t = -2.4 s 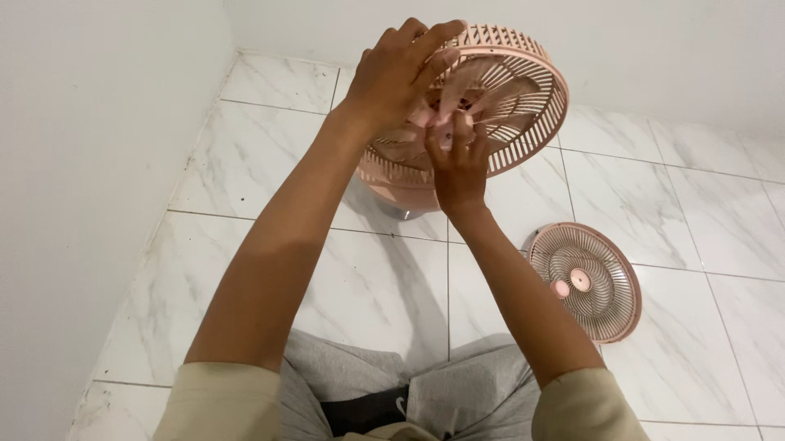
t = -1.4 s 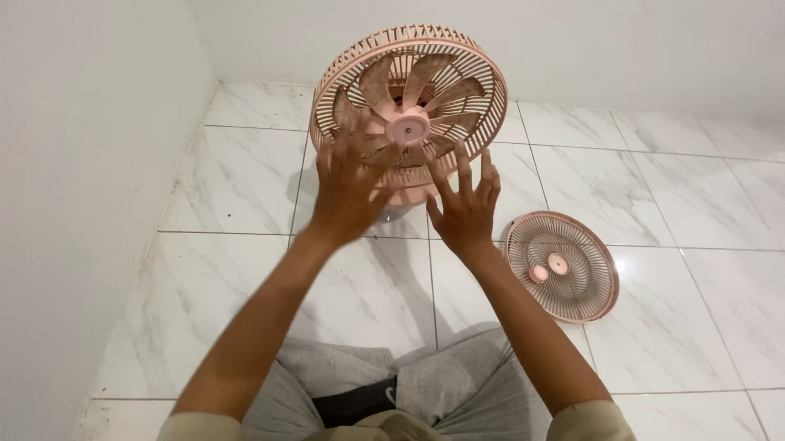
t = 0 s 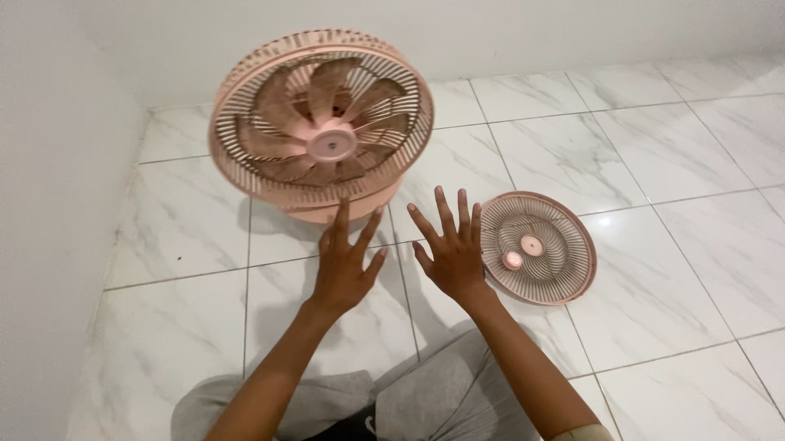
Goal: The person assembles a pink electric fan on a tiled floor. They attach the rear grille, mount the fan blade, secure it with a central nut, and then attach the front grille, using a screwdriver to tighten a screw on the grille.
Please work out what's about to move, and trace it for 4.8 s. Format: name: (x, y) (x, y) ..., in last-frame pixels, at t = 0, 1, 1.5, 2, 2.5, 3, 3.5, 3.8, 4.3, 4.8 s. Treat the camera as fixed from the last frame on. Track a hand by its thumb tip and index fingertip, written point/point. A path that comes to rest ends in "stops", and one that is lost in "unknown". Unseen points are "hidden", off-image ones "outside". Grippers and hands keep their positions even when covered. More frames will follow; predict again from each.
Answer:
small pink blade nut: (513, 260) (513, 260) (511, 256) (520, 252) (524, 244) (504, 231) (458, 233) (421, 227) (376, 219) (347, 190)
left hand: (385, 251)/(380, 208) (509, 265)/(514, 238) (507, 267)/(510, 247) (519, 262)/(520, 245) (521, 245)/(515, 239) (496, 228)/(494, 230) (451, 232)/(449, 224) (414, 230)/(411, 214) (368, 227)/(363, 208) (336, 195)/(328, 183)
right hand: (414, 243)/(410, 206) (524, 270)/(541, 242) (514, 272)/(526, 255) (528, 258)/(528, 255) (533, 249)/(535, 242) (515, 234)/(509, 225) (471, 236)/(465, 228) (435, 232)/(432, 219) (386, 223)/(388, 213) (359, 194)/(360, 187)

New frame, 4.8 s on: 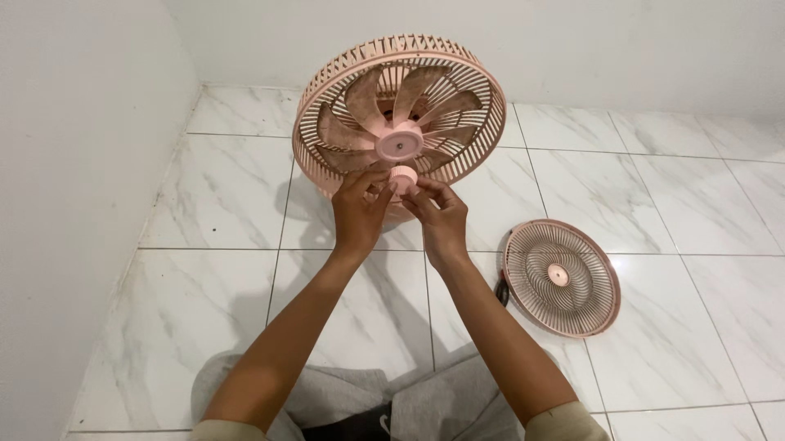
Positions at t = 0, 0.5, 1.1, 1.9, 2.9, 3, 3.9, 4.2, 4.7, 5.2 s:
small pink blade nut: (404, 180) (402, 153) stops
left hand: (394, 183)/(388, 171) (391, 163)/(387, 151) (392, 155)/(386, 149) (387, 151)/(375, 139) (369, 121)/(339, 52) (374, 123)/(340, 54) stops
right hand: (414, 186)/(414, 180) (413, 162)/(417, 155) (411, 156)/(414, 152) (405, 144)/(416, 147) (398, 149)/(409, 142) (403, 146)/(408, 142) (395, 154)/(407, 145) (406, 145)/(419, 147) (395, 155)/(412, 140) (407, 144)/(415, 146)

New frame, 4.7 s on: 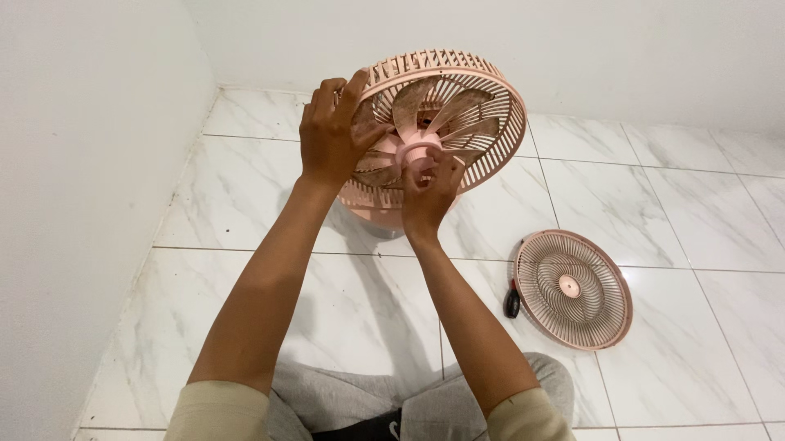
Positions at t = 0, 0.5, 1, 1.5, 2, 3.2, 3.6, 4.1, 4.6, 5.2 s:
right hand: (412, 164)/(430, 150) (424, 153)/(432, 155) (409, 163)/(431, 153) (425, 155)/(438, 155) (411, 167)/(432, 153) (409, 167)/(438, 151) (427, 153)/(432, 163) (412, 159)/(427, 159) (405, 167)/(421, 158) (405, 169)/(432, 151)

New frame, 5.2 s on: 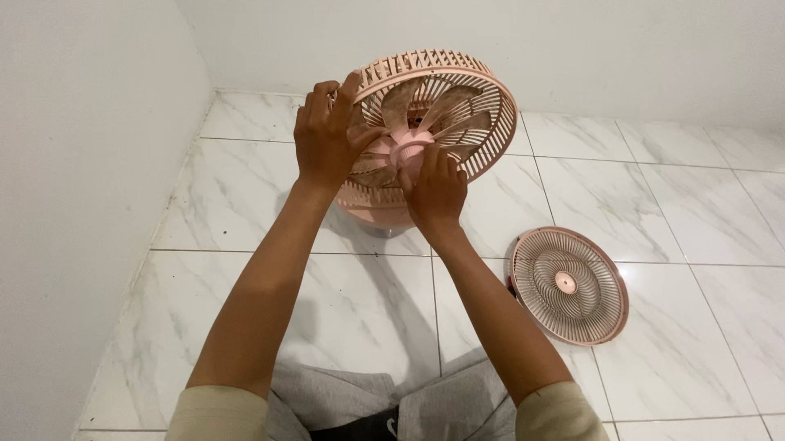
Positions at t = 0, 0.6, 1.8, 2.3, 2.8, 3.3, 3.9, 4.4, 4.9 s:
small pink blade nut: (411, 158) (429, 167) stops
round pink front grille: (568, 285) (568, 285) (568, 285) (568, 285) (572, 279) (576, 272) (551, 258) (513, 266) (503, 272)
dusty fan blade with pink hub: (411, 142) (422, 158) stops
left hand: (386, 135)/(354, 74) (375, 137)/(342, 84) (490, 285)/(499, 256) (525, 287)/(518, 264) (523, 278)/(516, 257) (525, 272)/(519, 248) (465, 252)/(468, 250) (414, 251)/(423, 263) (398, 258)/(408, 272)
right hand: (400, 168)/(426, 150) (435, 202)/(460, 161) (523, 274)/(542, 243) (583, 315)/(604, 300) (610, 324)/(624, 319) (626, 321)/(635, 309) (622, 290)/(640, 275) (596, 286)/(615, 274) (580, 286)/(604, 278)

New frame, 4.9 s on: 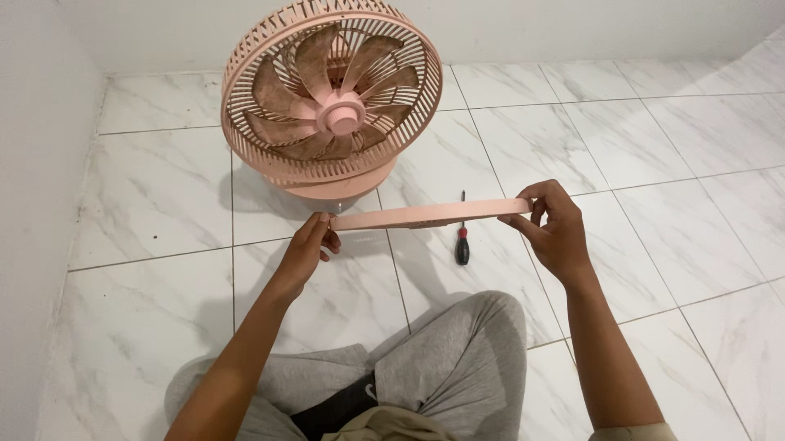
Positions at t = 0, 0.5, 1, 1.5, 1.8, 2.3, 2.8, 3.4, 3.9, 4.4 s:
round pink front grille: (429, 214) (432, 213) (418, 221) (391, 232) (381, 231) (358, 212) (359, 214) (367, 221) (351, 219) (356, 209)
left hand: (322, 215)/(337, 229) (329, 221)/(334, 219) (369, 232)/(349, 197) (388, 234)/(377, 215) (327, 219)/(319, 204) (249, 209)/(255, 207) (305, 213)/(274, 182) (350, 230)/(326, 211) (263, 224)/(247, 226) (266, 217)/(248, 206)
right hand: (500, 216)/(520, 204) (519, 215)/(532, 204) (483, 223)/(497, 211) (430, 228)/(441, 206) (447, 206)/(462, 187) (451, 189)/(446, 195) (433, 200)/(443, 200) (402, 219)/(417, 192) (445, 198)/(447, 185) (457, 193)/(458, 195)

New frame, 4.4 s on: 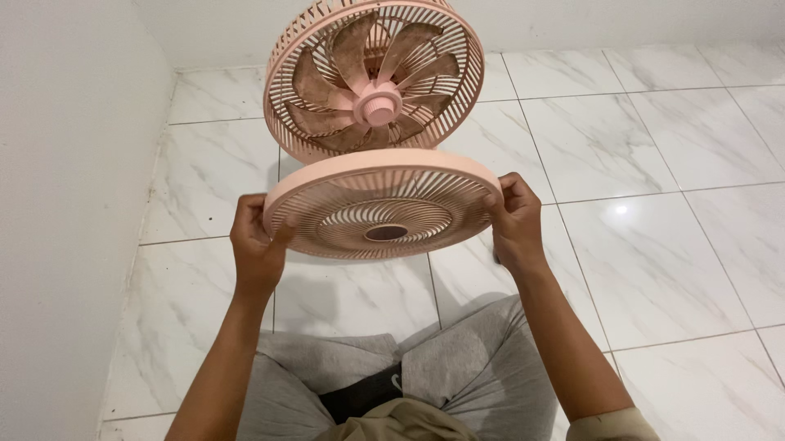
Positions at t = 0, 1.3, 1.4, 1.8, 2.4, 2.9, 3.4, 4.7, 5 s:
round pink front grille: (383, 206) (379, 217) (378, 216) (382, 185) (389, 161) (390, 150) (395, 133) (375, 99) (374, 99)
left hand: (295, 212)/(280, 201) (313, 211)/(298, 210) (313, 210)/(299, 210) (288, 190)/(283, 191) (294, 192)/(277, 171) (295, 181)/(278, 175) (302, 168)/(287, 162) (284, 124)/(262, 125) (284, 124)/(262, 113)
right hand: (486, 192)/(488, 193) (451, 209)/(460, 202) (452, 209)/(461, 202) (472, 184)/(480, 175) (484, 163)/(497, 157) (488, 151)/(496, 144) (490, 126)/(497, 119) (470, 100)/(478, 97) (470, 97)/(474, 96)

